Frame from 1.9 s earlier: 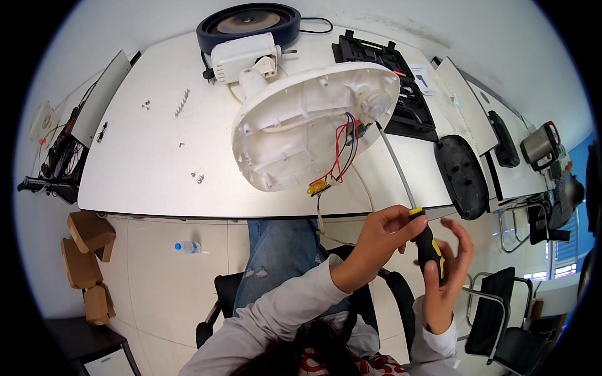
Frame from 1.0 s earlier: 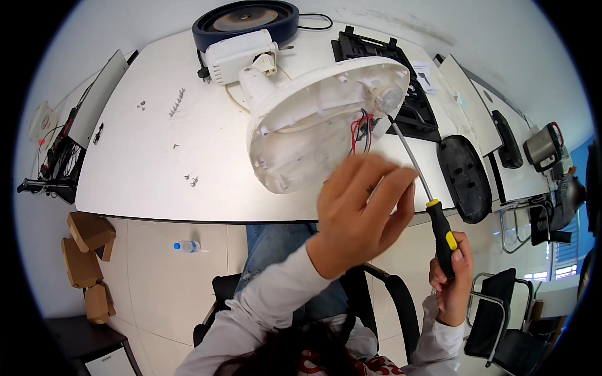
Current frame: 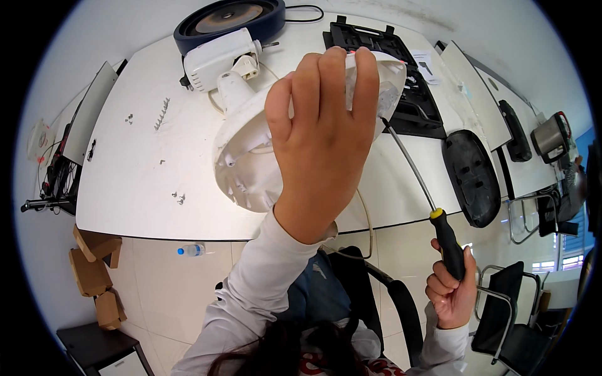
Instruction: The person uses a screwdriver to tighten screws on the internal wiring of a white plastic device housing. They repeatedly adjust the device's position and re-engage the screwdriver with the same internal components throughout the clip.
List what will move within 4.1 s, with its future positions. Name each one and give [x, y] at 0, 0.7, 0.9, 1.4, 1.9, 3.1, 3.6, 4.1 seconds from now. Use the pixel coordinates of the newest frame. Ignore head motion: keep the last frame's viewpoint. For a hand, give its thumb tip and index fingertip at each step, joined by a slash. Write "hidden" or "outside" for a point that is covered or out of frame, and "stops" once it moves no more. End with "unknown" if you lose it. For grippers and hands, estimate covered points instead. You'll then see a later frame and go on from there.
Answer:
black and yellow screwdriver: [435, 211] [426, 216] [417, 216] [424, 232] [413, 225] [424, 225] stops
white plastic fan body with oval base and wiring: [305, 129] [304, 128] [301, 128] [292, 127] [287, 124] [287, 124] [285, 125] hidden
left hand: [342, 101]/[358, 64] [351, 112]/[359, 62] [353, 117]/[358, 61] [349, 120]/[345, 56] [352, 122]/[341, 54] [349, 122]/[333, 54] [348, 120]/[329, 55] unknown
right hand: [470, 244]/[432, 242] [445, 260]/[431, 237] [439, 259]/[423, 238] [440, 283]/[434, 250] [436, 277]/[424, 244] [431, 280]/[447, 246] [438, 281]/[454, 243] [429, 280]/[453, 241]

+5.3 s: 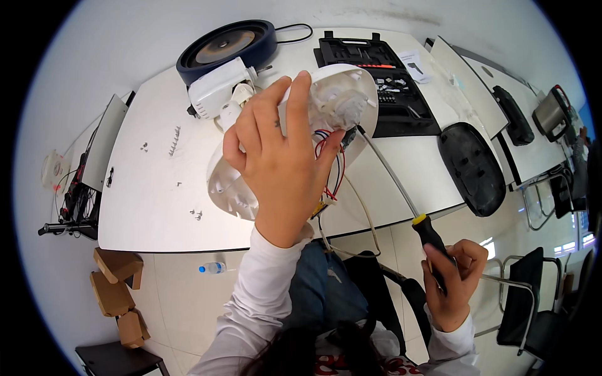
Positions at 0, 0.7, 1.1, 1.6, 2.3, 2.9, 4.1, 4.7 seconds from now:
black and yellow screwdriver: [418, 217] [422, 213] [424, 212] [427, 209] [430, 208] [426, 211] [428, 207] [422, 207]
right hand: [431, 269]/[437, 242] [433, 252]/[447, 216] [440, 251]/[444, 219] [438, 246]/[447, 218] [443, 243]/[445, 215] [446, 248]/[441, 218] [442, 238]/[442, 209] [431, 229]/[434, 203]

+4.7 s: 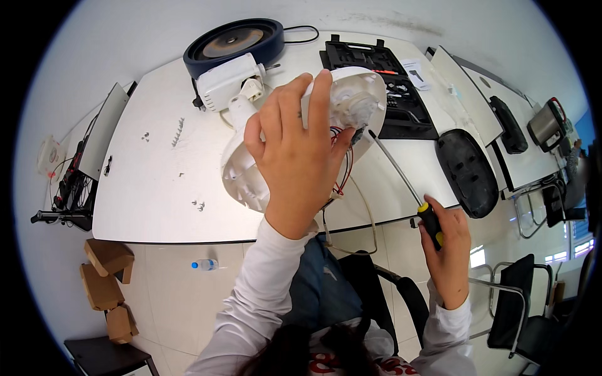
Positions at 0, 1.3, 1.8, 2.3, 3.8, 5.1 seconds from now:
black and yellow screwdriver: [422, 205] [419, 138] [419, 140] [420, 138] [408, 260] [367, 244]
white plastic fan body with oval base and wiring: [303, 137] [307, 141] [305, 141] [303, 141] [278, 144] [286, 141]
left hand: [342, 130]/[329, 77] [353, 126]/[342, 80] [352, 126]/[339, 81] [338, 118]/[335, 84] [313, 154]/[308, 91] [350, 191]/[371, 203]
right hand: [430, 226]/[435, 201] [378, 128]/[403, 129] [382, 130]/[401, 133] [378, 129]/[399, 132] [396, 287]/[406, 244] [365, 291]/[366, 252]

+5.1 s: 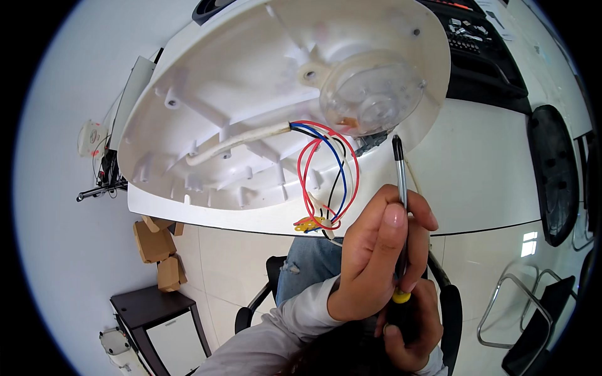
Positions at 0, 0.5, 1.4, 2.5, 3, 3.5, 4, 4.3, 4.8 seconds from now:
black and yellow screwdriver: [403, 282] [399, 283] [417, 288] [470, 279] [487, 275] [491, 266] [500, 261] [495, 269] [480, 282]
white plastic fan body with oval base and wiring: [277, 108] [277, 108] [277, 108] [292, 113] [300, 111] [304, 107] [317, 106] [327, 103] [327, 103]
left hand: [388, 205]/[424, 223] [380, 202]/[420, 223] [393, 180]/[438, 183] [369, 98]/[418, 76] [371, 100]/[414, 85] [390, 110]/[410, 90] [409, 109]/[413, 84] [457, 130]/[473, 124] [460, 130]/[476, 136]
right hand: [386, 328]/[404, 277] [383, 327]/[401, 275] [407, 333]/[419, 270] [468, 322]/[467, 270] [481, 310]/[489, 264] [474, 297]/[494, 262] [487, 288]/[513, 256] [490, 286]/[518, 258] [489, 338]/[480, 280]

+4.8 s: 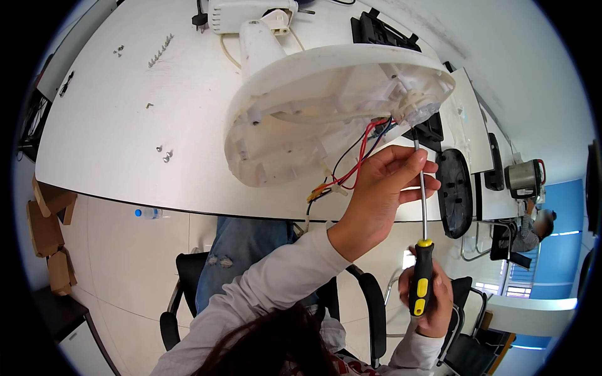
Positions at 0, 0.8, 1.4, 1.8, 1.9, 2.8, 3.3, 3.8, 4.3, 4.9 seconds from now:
black and yellow screwdriver: [424, 240] [434, 232] [435, 228] [437, 223] [437, 223] [439, 228] stops
left hand: [421, 152]/[422, 158] [394, 124]/[409, 121] [391, 122]/[410, 120] [392, 122]/[408, 118] [396, 121]/[409, 118] [399, 112]/[402, 106] stops
right hand: [439, 275]/[413, 249] [449, 264]/[419, 259] [455, 260]/[427, 247] [450, 262]/[434, 238] [447, 262]/[436, 237] [434, 268]/[454, 240] [446, 280]/[462, 247] [432, 268]/[449, 244] [441, 268]/[455, 243] [449, 270]/[454, 239]

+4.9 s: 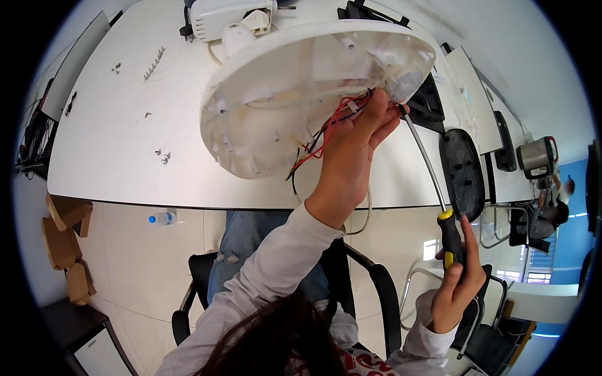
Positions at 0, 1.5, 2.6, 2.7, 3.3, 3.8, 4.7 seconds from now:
left hand: [379, 91]/[388, 88] [370, 87]/[387, 88] [367, 89]/[385, 91] [370, 92]/[387, 92] [369, 91]/[386, 90] [374, 95]/[387, 92] [395, 107]/[386, 99]
right hand: [457, 256]/[462, 222] [448, 250]/[454, 222] [455, 236]/[443, 212] [454, 234]/[441, 211] [431, 241]/[448, 225] [450, 252]/[451, 218] [445, 247]/[452, 223]

